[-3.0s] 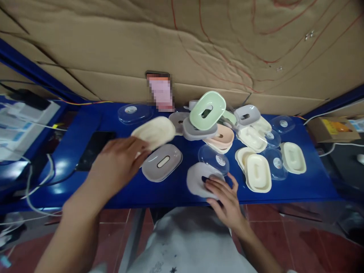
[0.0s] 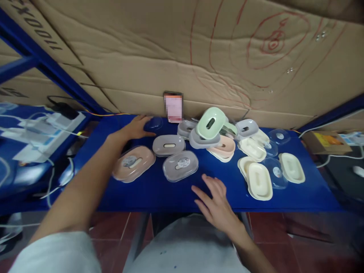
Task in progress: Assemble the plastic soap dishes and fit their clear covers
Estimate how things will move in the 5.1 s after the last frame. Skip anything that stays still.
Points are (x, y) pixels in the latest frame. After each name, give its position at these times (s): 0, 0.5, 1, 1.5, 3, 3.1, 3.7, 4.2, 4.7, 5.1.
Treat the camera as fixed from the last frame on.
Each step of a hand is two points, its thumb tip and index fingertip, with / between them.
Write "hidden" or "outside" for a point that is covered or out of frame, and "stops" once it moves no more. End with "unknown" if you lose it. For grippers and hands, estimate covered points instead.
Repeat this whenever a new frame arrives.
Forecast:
clear cover with sticker: (152, 124) (200, 177) (198, 189) (190, 190) (171, 183) (171, 183) (170, 183) (188, 179) (182, 184) (185, 182)
peach slotted soap dish: (223, 146) (223, 146) (223, 146) (223, 146) (212, 191) (206, 193) (196, 184) (189, 181) (184, 185) (186, 184)
cream drip tray: (222, 157) (222, 157) (222, 157) (222, 157) (214, 192) (208, 193) (197, 185) hidden hidden hidden
cream drip tray: (259, 181) (246, 173) (228, 178) (218, 175) (223, 167) stops
left hand: (158, 124)/(149, 118) (189, 194)/(192, 184) (193, 203)/(199, 195) (186, 204)/(191, 197) (205, 204)/(209, 199) (207, 206)/(210, 196) (175, 197)/(175, 184) (185, 194)/(187, 179) (176, 199)/(179, 182) (180, 199)/(181, 183)
right hand: (200, 199)/(193, 188) (243, 189)/(248, 175) (229, 193)/(224, 183) (222, 192)/(215, 183) (221, 213)/(212, 204) (219, 210)/(207, 203) (209, 200)/(209, 182) (200, 195)/(193, 179) (197, 199)/(186, 191) (198, 198)/(191, 186)

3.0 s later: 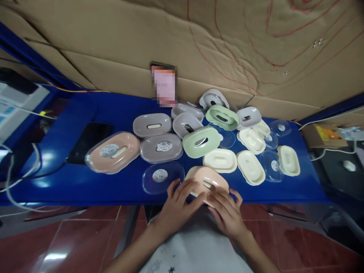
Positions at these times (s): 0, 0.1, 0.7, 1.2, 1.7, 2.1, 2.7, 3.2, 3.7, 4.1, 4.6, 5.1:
clear cover with sticker: (163, 178) (163, 178) (159, 179) (181, 173) (175, 178) (177, 176) (179, 176) (176, 179) (150, 179) (146, 174) (145, 169) (143, 165)
peach slotted soap dish: (207, 184) (201, 187) (191, 178) (182, 175) (177, 179) (179, 178) (181, 178) (177, 181) (152, 181) (148, 176) (146, 170) (145, 167)
cream drip tray: (209, 185) (202, 186) (191, 178) hidden hidden hidden hidden hidden hidden hidden hidden hidden
cream drip tray: (220, 160) (220, 160) (220, 160) (220, 160) (220, 160) (220, 160) (220, 160) (220, 160) (220, 160) (220, 160) (220, 160) (196, 182)
green slotted soap dish: (202, 142) (202, 142) (202, 142) (202, 142) (202, 142) (202, 142) (202, 142) (202, 142) (202, 142) (202, 142) (202, 142) (202, 151)
left hand: (199, 198)/(203, 194) (201, 200)/(204, 191) (166, 193)/(166, 180) (177, 188)/(180, 173) (167, 192)/(170, 177) (172, 194)/(173, 178) (176, 193)/(172, 171) (172, 195)/(167, 171) (145, 194)/(143, 180) (143, 190)/(136, 172) (138, 186)/(131, 169) (195, 195)/(199, 186)
right hand: (215, 207)/(206, 200) (213, 204)/(201, 198) (204, 194)/(205, 177) (194, 190)/(187, 174) (191, 193)/(178, 186) (192, 193)/(184, 181) (190, 193)/(188, 173) (191, 193)/(183, 181) (176, 191)/(156, 184) (162, 186)/(149, 176) (181, 182)/(178, 163) (210, 178)/(205, 163)

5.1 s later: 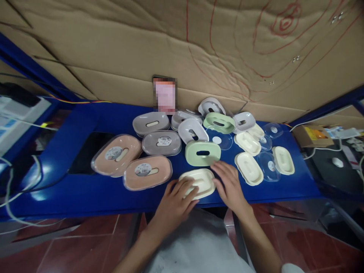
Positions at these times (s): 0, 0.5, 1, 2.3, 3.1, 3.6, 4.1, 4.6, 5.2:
cream drip tray: (197, 184) (205, 185) (210, 194) (201, 174) (198, 183) hidden hidden hidden hidden
green slotted soap dish: (202, 153) (209, 162) (211, 180) (201, 174) (198, 183) (200, 180) (201, 183) (200, 181) (165, 177)
clear cover with sticker: (220, 140) (220, 140) (220, 140) (220, 140) (217, 154) (201, 177) (202, 180) (200, 179) (164, 174)
left hand: (198, 196)/(201, 187) (191, 193)/(197, 182) (201, 196)/(208, 187) (195, 188)/(198, 184) (189, 196)/(194, 181) (194, 195)/(185, 166) (194, 196)/(192, 168) (194, 196)/(192, 169) (159, 190)/(145, 167)
right hand: (211, 178)/(206, 164) (215, 176)/(208, 168) (210, 197)/(208, 187) (217, 170)/(209, 160) (217, 168)/(214, 153) (207, 195)/(198, 188) (208, 197)/(196, 193) (206, 195)/(193, 192) (239, 175)/(245, 157)

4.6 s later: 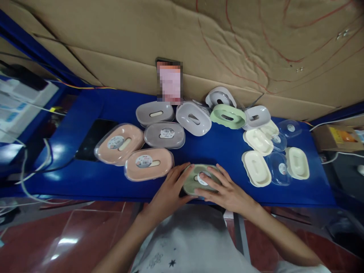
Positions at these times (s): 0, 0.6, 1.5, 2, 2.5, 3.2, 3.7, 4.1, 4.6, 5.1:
cream drip tray: (257, 168) (254, 168) (199, 155) (199, 173) (201, 175) (204, 178) hidden hidden hidden hidden
green slotted soap dish: (201, 180) (165, 173) (125, 142) stops
clear cover with sticker: (202, 178) (163, 171) (124, 138) stops
gray slotted soap dish: (193, 118) (193, 118) (193, 118) (217, 149) (201, 171) (205, 179) (207, 182) (207, 182) (214, 173) (264, 164)
clear cover with sticker: (280, 168) (280, 168) (280, 168) (280, 168) (280, 168) (265, 172) (210, 181) (209, 181) (216, 172) (266, 162)
left hand: (194, 193)/(194, 166) (158, 186)/(143, 163) (200, 184)/(207, 174) (191, 187)/(195, 182) (191, 186)/(201, 176) (195, 192)/(199, 187) (198, 195)/(200, 165) (200, 195)/(201, 167) (196, 186)/(199, 165) (198, 185)/(204, 175)
right hand: (207, 195)/(194, 191) (245, 178)/(254, 159) (201, 139)/(195, 127) (231, 166)/(225, 155) (210, 190)/(202, 180) (252, 179)/(265, 165) (216, 202)/(205, 184) (211, 202)/(202, 187) (214, 188)/(208, 175) (213, 144)/(206, 132)

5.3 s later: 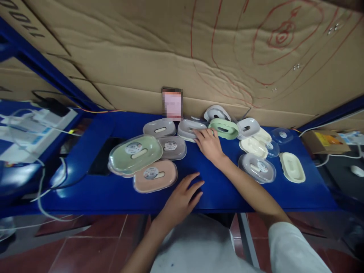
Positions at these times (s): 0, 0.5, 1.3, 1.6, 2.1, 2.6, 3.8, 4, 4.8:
gray slotted soap dish: (192, 130) (221, 164) (214, 173) (203, 181) (203, 186) (204, 182) (203, 184) (206, 191) (206, 185)
cream drip tray: (190, 140) (213, 182) (214, 176) (202, 181) (202, 186) (204, 182) (203, 183) (205, 191) hidden
green slotted soap dish: (224, 129) (224, 129) (224, 129) (218, 141) (212, 153) (214, 160) (215, 158) (214, 154) (214, 154)
clear cover with sticker: hidden hidden (235, 127) (235, 127) (235, 127) (235, 127) (235, 127) (235, 129) (208, 183)
left hand: (199, 192)/(205, 183) (205, 190)/(211, 183) (205, 192)/(212, 184) (199, 195)/(201, 191) (197, 199)/(199, 195) (198, 195)/(202, 180) (199, 198)/(203, 189) (200, 205)/(204, 198) (201, 198)/(203, 182)
right hand: (194, 138)/(193, 130) (229, 182)/(225, 174) (220, 192)/(215, 184) (222, 163)/(219, 151) (228, 156)/(226, 144) (221, 173)/(214, 166) (223, 173)/(215, 164) (234, 145)/(227, 135) (223, 191)/(223, 172)

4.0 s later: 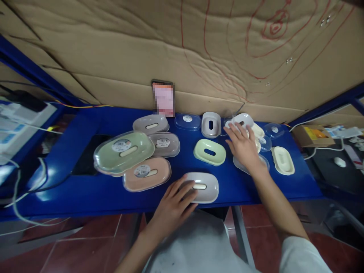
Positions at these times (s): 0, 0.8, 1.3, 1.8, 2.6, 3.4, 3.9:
gray slotted soap dish: (200, 187) (200, 178) (197, 179) (197, 179) (219, 129) stops
green slotted soap dish: (210, 152) (210, 152) (210, 152) (210, 152) (210, 152) (200, 178) (192, 179)
gray slotted soap dish: (211, 125) (211, 125) (211, 125) (211, 125) (211, 125) (201, 149) (199, 149)
clear cover with sticker: (229, 124) (202, 178) (199, 177) (199, 177) (219, 127) (216, 128) (216, 128)
left hand: (194, 201)/(198, 194) (195, 194)/(197, 179) (195, 194)/(194, 176) (195, 195)/(194, 176) (209, 173)/(212, 156) (201, 195)/(206, 188) (190, 194)/(197, 185)
right hand: (228, 140)/(221, 130) (216, 186)/(217, 167) (204, 195)/(196, 181) (206, 195)/(198, 182) (208, 134)/(191, 126) (192, 139)/(193, 140) (169, 131)/(163, 129)

